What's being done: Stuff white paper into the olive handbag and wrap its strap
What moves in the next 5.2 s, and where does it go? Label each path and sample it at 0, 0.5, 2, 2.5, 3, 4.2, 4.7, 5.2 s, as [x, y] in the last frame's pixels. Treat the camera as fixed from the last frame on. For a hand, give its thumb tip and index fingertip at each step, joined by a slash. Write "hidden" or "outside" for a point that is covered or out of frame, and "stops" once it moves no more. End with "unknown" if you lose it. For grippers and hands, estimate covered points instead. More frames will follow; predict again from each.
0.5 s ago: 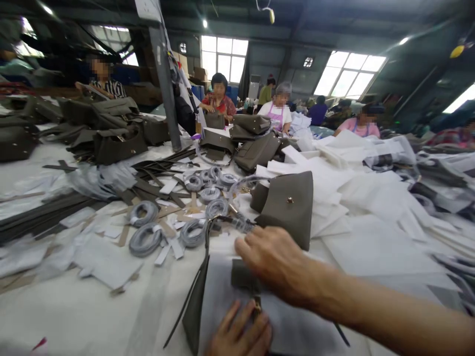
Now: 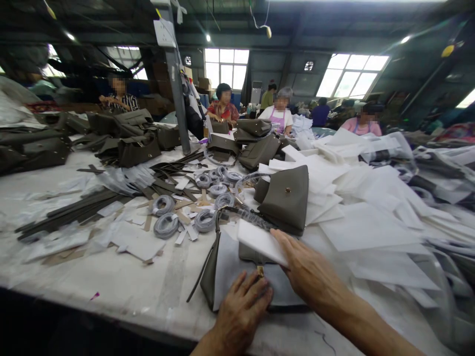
olive handbag with translucent liner sheet: [251, 269] [257, 269] [252, 261] [270, 247] [256, 263] [262, 253] [281, 251] [308, 249]
white rectangular foam pad: [262, 242] [267, 276] [254, 275] hidden hidden hidden hidden hidden
left hand: [263, 306]/[273, 294] [261, 316]/[269, 307] unknown
right hand: [285, 261]/[268, 235] [262, 297]/[250, 268] [273, 309]/[273, 280] [301, 278]/[299, 276] [325, 293]/[310, 276] [300, 304]/[298, 282] unknown

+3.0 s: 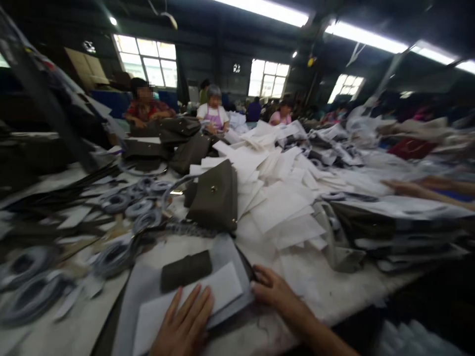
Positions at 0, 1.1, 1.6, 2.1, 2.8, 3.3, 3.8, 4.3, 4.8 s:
olive handbag with translucent liner sheet: [187, 289] [197, 271] [211, 262] [229, 250] hidden hidden hidden hidden hidden
white foam rod: hidden hidden hidden hidden [402, 329] [462, 340] [386, 266] [376, 262] [367, 254]
olive handbag wrapped in taped foam: [393, 215] [393, 215] [393, 215] [393, 215] [393, 215] [393, 215] [393, 215] [391, 201] [391, 202]
right hand: [248, 290]/[243, 273] [231, 315]/[235, 284] unknown

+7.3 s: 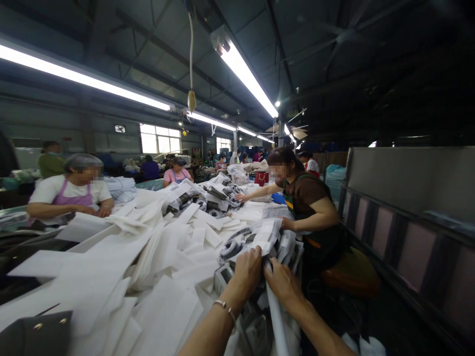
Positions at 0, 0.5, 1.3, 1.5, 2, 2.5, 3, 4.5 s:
white foam rod: [276, 316] [271, 302] [269, 292] [268, 285] [269, 292] [265, 287] [263, 271] [263, 271]
left hand: [260, 262]/[258, 256] [261, 266]/[264, 264] [259, 270]/[264, 267] [259, 269]/[265, 267] [258, 271]/[264, 267] [258, 272]/[262, 268] [253, 272]/[257, 267] [265, 279]/[261, 273]
right hand: [266, 266]/[266, 266] [268, 263]/[265, 261] [271, 263]/[269, 263] [272, 258]/[270, 257] [270, 268]/[268, 270] [269, 264]/[268, 263] [279, 252]/[277, 248] [276, 236]/[279, 234]

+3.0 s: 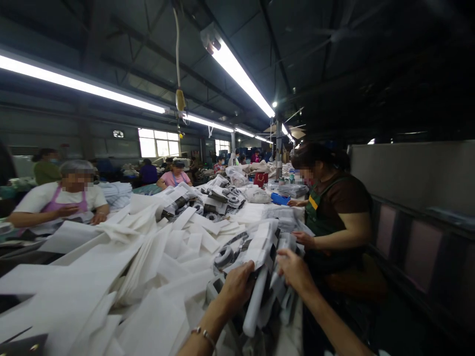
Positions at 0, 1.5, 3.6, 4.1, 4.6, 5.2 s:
olive handbag wrapped in taped foam: [251, 250] [251, 253] [273, 261] [275, 258] [268, 257] [268, 258]
left hand: [250, 281]/[255, 274] [262, 288]/[258, 282] [305, 300]/[297, 306] [303, 302]/[296, 301] [300, 301]/[292, 298] [300, 308]/[292, 303]
right hand: [278, 257]/[276, 253] [275, 239]/[278, 237] unknown

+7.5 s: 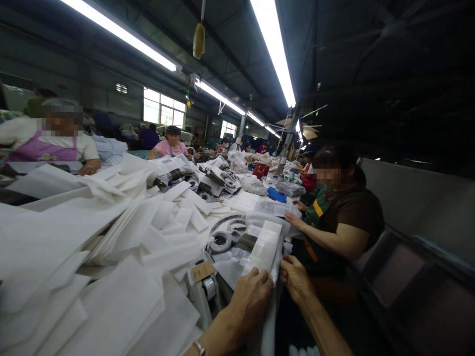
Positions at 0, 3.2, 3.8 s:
olive handbag wrapped in taped foam: [252, 253] [268, 271] [268, 265]
left hand: [268, 293]/[270, 289] [264, 321]/[259, 326] [269, 321]/[259, 315]
right hand: [275, 259]/[282, 258] [319, 267]/[310, 271] [291, 277]/[282, 277]

